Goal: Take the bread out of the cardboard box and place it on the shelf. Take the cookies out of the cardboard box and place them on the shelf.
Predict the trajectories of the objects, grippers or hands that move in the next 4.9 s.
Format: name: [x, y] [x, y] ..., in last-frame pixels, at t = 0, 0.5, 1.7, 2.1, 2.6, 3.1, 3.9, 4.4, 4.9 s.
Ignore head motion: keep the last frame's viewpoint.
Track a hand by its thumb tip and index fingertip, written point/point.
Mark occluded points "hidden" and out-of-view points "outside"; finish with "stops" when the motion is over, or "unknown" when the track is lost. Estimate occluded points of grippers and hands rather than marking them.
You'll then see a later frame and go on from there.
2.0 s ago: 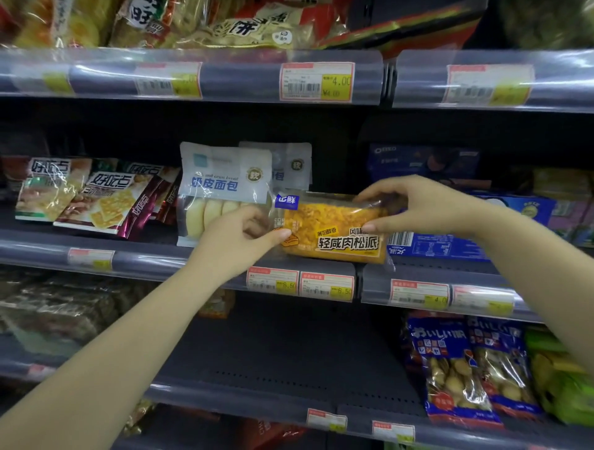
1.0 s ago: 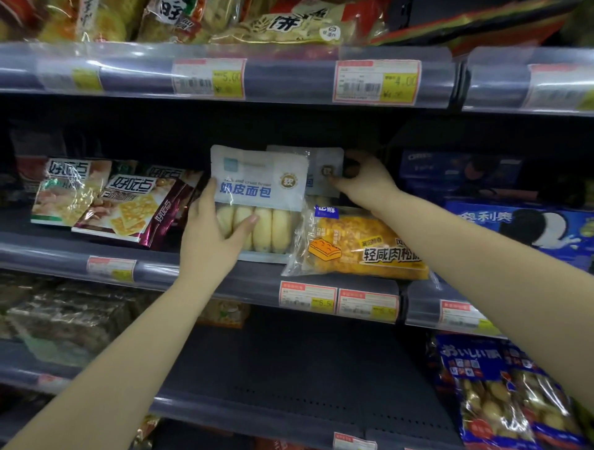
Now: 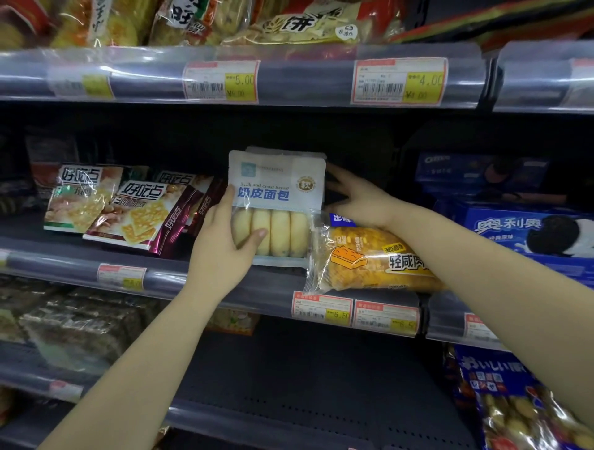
white milk bread pouch: [275, 208] [274, 209] [264, 223] stops
left hand: [264, 227]/[230, 180] [262, 228]/[233, 191] outside outside outside outside outside outside outside
right hand: [320, 214]/[319, 161] [337, 159]/[334, 163] outside outside outside outside outside outside outside

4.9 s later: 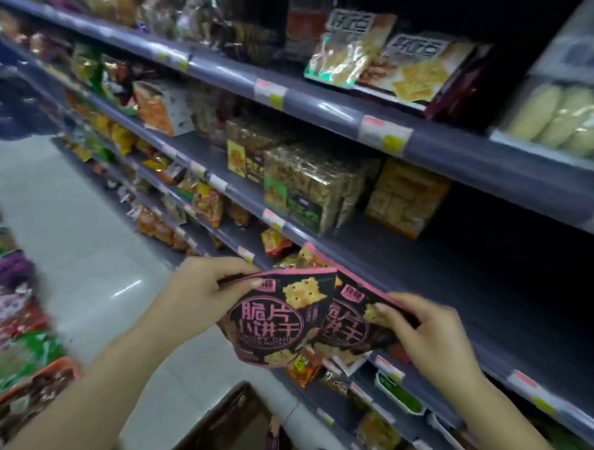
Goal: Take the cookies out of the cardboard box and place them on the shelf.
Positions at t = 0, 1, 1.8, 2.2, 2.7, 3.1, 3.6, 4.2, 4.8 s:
pink and black cookie bag: [276, 315] [456, 256] [492, 263] [500, 272] [501, 267] [498, 254] [499, 249] [507, 244] [507, 244]
pink and black cookie bag: [351, 317] [551, 278] [591, 274] hidden hidden hidden hidden hidden hidden
left hand: [257, 279]/[266, 281] [451, 212]/[452, 214] [520, 227]/[500, 215] [517, 236]/[491, 209] [470, 295]/[460, 231] [467, 279]/[462, 225] [468, 272]/[461, 225] [383, 283]/[383, 267] outside
right hand: [374, 311]/[374, 308] [592, 261]/outside [566, 281]/outside [553, 285]/[568, 285] [491, 299]/[572, 276] [493, 285]/[559, 263] [495, 279]/[555, 259] [433, 272]/[430, 264] [162, 413]/[159, 397]

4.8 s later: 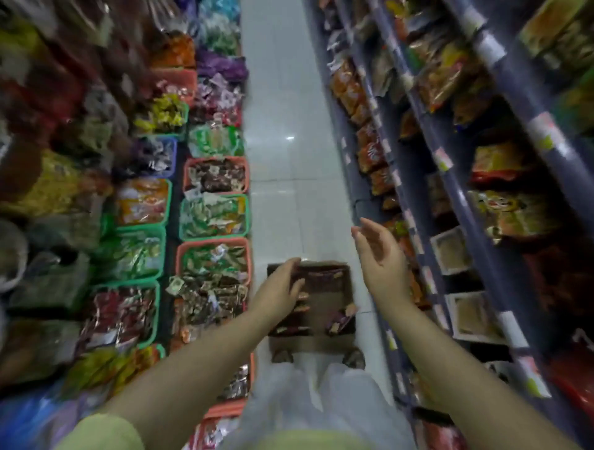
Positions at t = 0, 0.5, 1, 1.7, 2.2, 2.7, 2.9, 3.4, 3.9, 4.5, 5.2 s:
pink and black cookie bag: [324, 276] [324, 276] [324, 276] [332, 271] [387, 261] outside outside outside outside outside outside
pink and black cookie bag: [342, 321] [342, 321] [343, 312] [348, 311] [401, 303] outside outside hidden outside outside outside
left hand: [301, 279]/[300, 260] [300, 290]/[294, 273] [321, 278]/[317, 265] [323, 271]/[325, 273] [377, 252]/[379, 260] outside outside outside outside outside outside
right hand: [355, 236]/[356, 222] [346, 285]/[354, 275] [347, 307]/[357, 307] [353, 304]/[358, 303] [421, 294]/[420, 294] outside outside unknown

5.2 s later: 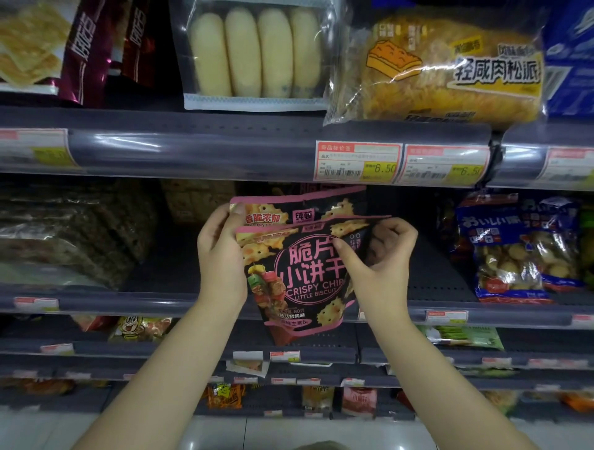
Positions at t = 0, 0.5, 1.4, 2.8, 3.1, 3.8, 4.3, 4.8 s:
pink and black cookie bag: [299, 211] [304, 194] [301, 190] hidden hidden hidden hidden hidden
pink and black cookie bag: [309, 274] [311, 249] [308, 243] [294, 240] stops
left hand: [242, 207]/[246, 203] [226, 189]/[232, 184] [299, 277]/[256, 224] outside outside outside outside outside
right hand: [334, 243]/[375, 222] [337, 219]/[355, 211] [310, 264]/[345, 222] outside outside outside outside outside

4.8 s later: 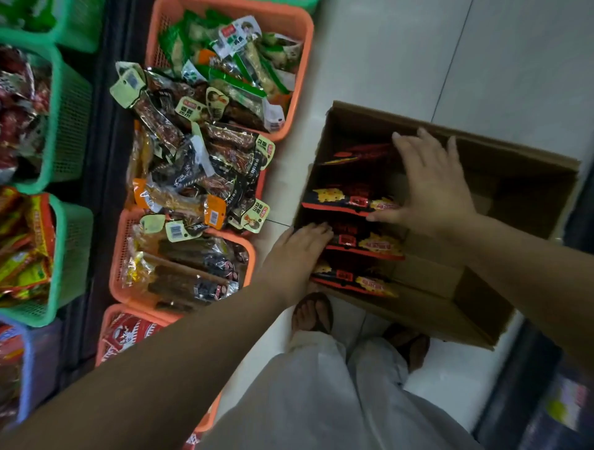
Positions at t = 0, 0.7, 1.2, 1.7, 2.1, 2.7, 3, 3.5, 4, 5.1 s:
pair of red and black cookie bags: [357, 260] [356, 248] [395, 286] hidden hidden hidden hidden hidden hidden hidden
pair of red and black cookie bags: [357, 180] [358, 175] [509, 203] hidden hidden hidden hidden hidden hidden hidden
left hand: [326, 280]/[332, 225] [325, 260]/[330, 236] [365, 275]/[370, 258] unknown
right hand: [366, 213]/[396, 132] [387, 200]/[382, 185] [526, 214]/[517, 191] unknown

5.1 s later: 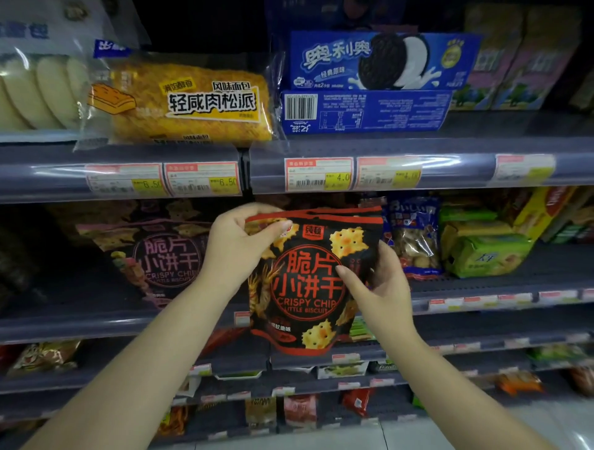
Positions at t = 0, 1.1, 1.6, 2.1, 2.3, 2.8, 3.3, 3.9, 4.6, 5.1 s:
pink and black cookie bag: [162, 262] [162, 262] [162, 262] [162, 262] [162, 262] [154, 249] [166, 254] [174, 259] stops
pair of red and black cookie bags: [309, 281] [287, 247] [286, 248] [288, 249] [290, 251] [291, 258] [295, 254] [294, 253] [280, 251] [280, 251]
left hand: [289, 221]/[287, 211] [282, 291]/[237, 226] [281, 287]/[238, 235] [272, 284]/[241, 241] [246, 280]/[235, 250] [188, 274]/[127, 242] [194, 278]/[125, 250] [180, 284]/[124, 243] [156, 299]/[143, 276] outside
right hand: [336, 269]/[358, 237] [303, 251]/[327, 219] [299, 265]/[326, 230] [300, 269]/[320, 247] [298, 273]/[315, 253] [300, 278]/[310, 257] [304, 279]/[313, 257] [302, 277]/[323, 253] [292, 265]/[294, 250] [131, 393]/[118, 381]

